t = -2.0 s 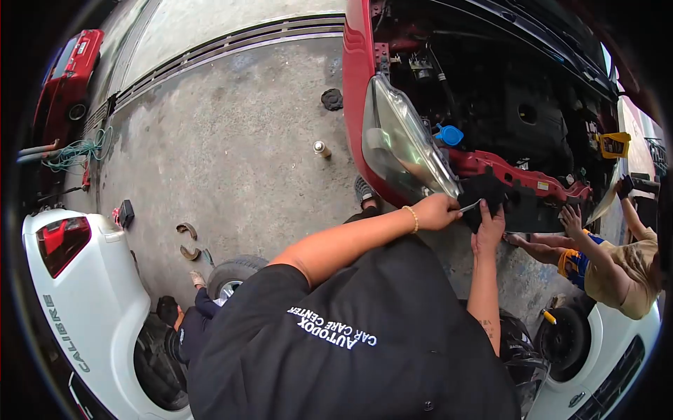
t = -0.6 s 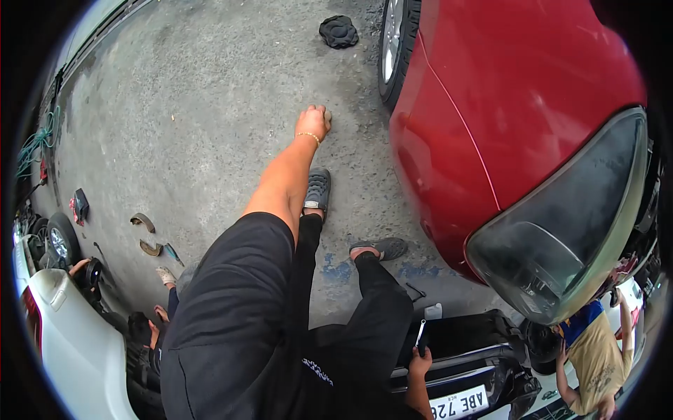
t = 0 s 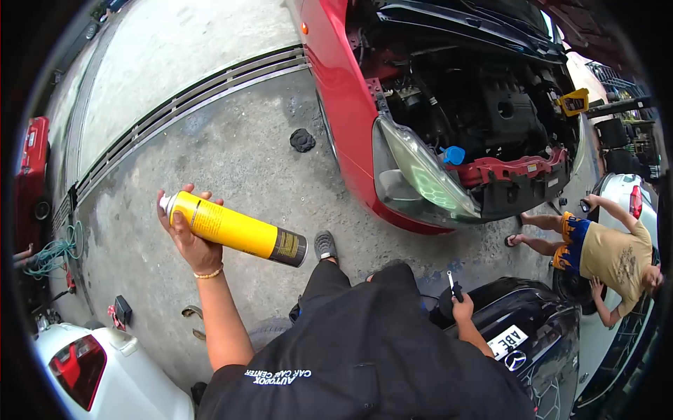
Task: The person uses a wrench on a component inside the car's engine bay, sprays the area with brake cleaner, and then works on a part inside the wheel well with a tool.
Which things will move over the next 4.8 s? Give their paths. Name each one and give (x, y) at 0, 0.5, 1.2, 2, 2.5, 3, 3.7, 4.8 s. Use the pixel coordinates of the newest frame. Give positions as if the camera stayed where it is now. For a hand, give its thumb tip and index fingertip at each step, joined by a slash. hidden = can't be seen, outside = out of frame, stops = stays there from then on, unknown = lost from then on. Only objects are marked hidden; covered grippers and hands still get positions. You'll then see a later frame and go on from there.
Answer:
yellow brake cleaner spray can: (233, 228) (382, 222) (469, 170) (456, 123) (451, 130) (440, 133) stops
black cloth cap: (446, 308) (461, 298) (484, 282) hidden hidden hidden hidden hidden
small silver wrench: (451, 282) (465, 284) (484, 274) hidden hidden hidden hidden hidden
left hand: (181, 212)/(171, 190) (326, 147)/(313, 132) (459, 131)/(455, 97) (443, 90)/(430, 60) (440, 97)/(431, 67) (432, 105)/(426, 75) (438, 106)/(428, 78) (437, 106)/(428, 78)
right hand: (454, 296)/(459, 291) (466, 294)/(470, 292) (488, 287)/(489, 284) (482, 279)/(484, 275) (477, 281)/(480, 276) (476, 281)/(479, 277) (478, 279)/(480, 276) (477, 274)/(479, 271)

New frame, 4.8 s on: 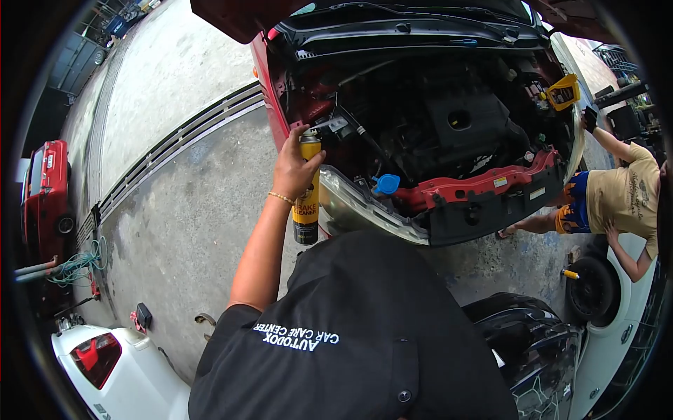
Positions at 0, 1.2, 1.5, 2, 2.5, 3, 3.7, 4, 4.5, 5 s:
yellow brake cleaner spray can: (307, 191) (319, 207) (331, 199) (347, 201) (373, 187) (385, 176) (392, 178) (366, 204) (357, 225) (348, 235)
black cloth cap: hidden (440, 288) (442, 285) (443, 285) (449, 286) (447, 286) (453, 281) (454, 281) (472, 272) (464, 279)
small silver wrench: hidden (437, 276) (441, 272) (443, 272) (450, 269) hidden hidden hidden (469, 263) (456, 269)
left hand: (320, 152)/(306, 128) (340, 172)/(331, 145) (347, 165)/(336, 138) (362, 168)/(351, 141) (394, 151)/(386, 124) (406, 144)/(400, 119) (408, 148)/(401, 122) (377, 173)/(366, 146) (365, 191)/(351, 167) (357, 196)/(342, 172)
right hand: (438, 299)/(442, 295) (438, 292)/(443, 287) (443, 289)/(447, 284) (444, 288)/(448, 284) (452, 283)/(457, 278) (449, 283)/(453, 278) (455, 276)/(458, 272) (456, 280)/(460, 274) (473, 274)/(477, 267) (462, 284)/(466, 279)

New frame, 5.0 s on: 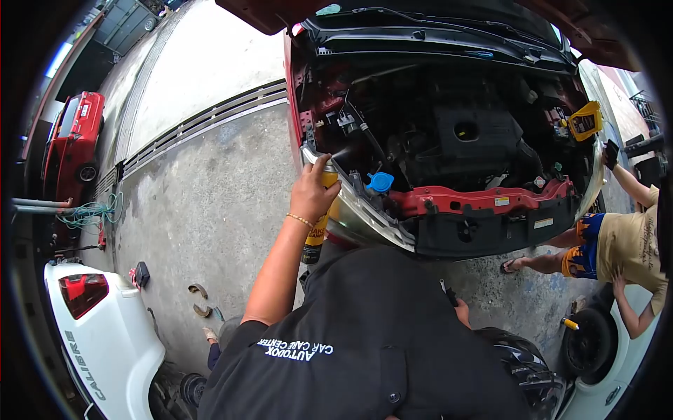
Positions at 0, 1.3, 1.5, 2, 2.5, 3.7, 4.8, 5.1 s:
yellow brake cleaner spray can: (321, 215) (259, 161) (249, 162) (241, 168) (241, 207) (295, 212) (326, 250) (326, 250)
black cloth cap: (450, 300) (396, 332) (387, 334) (364, 338) (360, 339) (368, 339) (408, 360) (441, 357)
small silver wrench: (444, 288) (402, 319) (383, 333) (368, 325) (367, 330) (375, 324) (421, 352) (455, 344)
left hand: (336, 180)/(325, 154) (278, 116)/(266, 97) (274, 119)/(265, 98) (268, 130)/(263, 107) (255, 206)/(247, 186) (299, 222)/(292, 214) (320, 253)/(314, 245) (380, 285)/(375, 274)
right hand: (446, 304)/(452, 300) (396, 332)/(405, 330) (375, 347)/(382, 346) (360, 339)/(367, 337) (360, 341)/(367, 340) (370, 338)/(375, 336) (411, 362)/(419, 363) (447, 357)/(454, 357)

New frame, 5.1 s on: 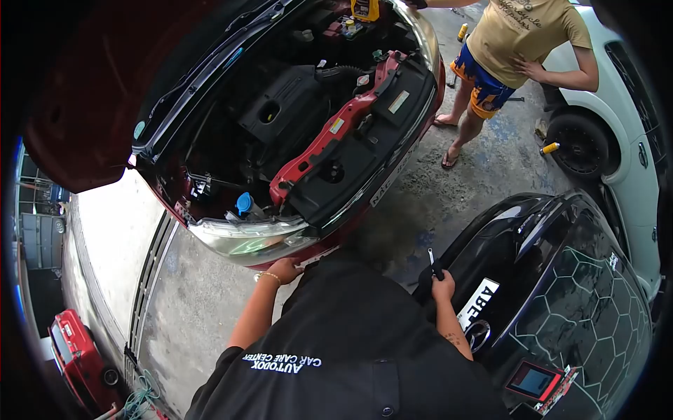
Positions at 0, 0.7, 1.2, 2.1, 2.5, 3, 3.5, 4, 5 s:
black cloth cap: (429, 280) (479, 214) (482, 187) (483, 146) (489, 126) (494, 105) (498, 87) (447, 15) (406, 15)
small silver wrench: (431, 259) (478, 192) hidden hidden hidden hidden (499, 63) outside (424, 8)
left hand: (303, 270)/(298, 266) (407, 121)/(402, 118) (385, 81)/(376, 83) (412, 14)/(408, 10) outside (546, 16)/(543, 11) (488, 36)/(485, 36) outside (427, 8)/(422, 9)
right hand: (434, 275)/(442, 269) (485, 206)/(489, 202) (488, 149)/(487, 151) (488, 126)/(485, 127) (506, 162)/(505, 162) (515, 138)/(517, 141) (504, 67)/(503, 68) outside (404, 1)/(402, 3)

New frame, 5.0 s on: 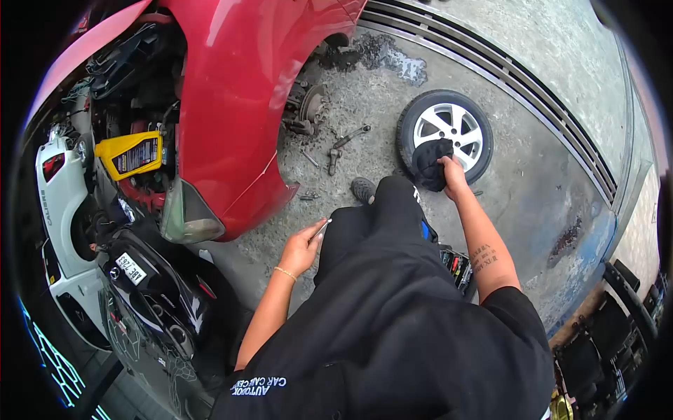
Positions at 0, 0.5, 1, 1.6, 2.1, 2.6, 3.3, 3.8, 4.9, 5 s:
black cloth cap: (430, 164) (384, 113) (381, 103) stops
small silver wrench: (324, 226) (326, 164) (316, 163) (271, 127) (259, 119) stops
left hand: (321, 235)/(325, 221) (324, 173)/(324, 164) (317, 167)/(315, 165) (249, 124)/(253, 123) (240, 111)/(243, 112) stops
right hand: (438, 160)/(437, 154) (385, 113)/(391, 100) (391, 109)/(391, 107) stops

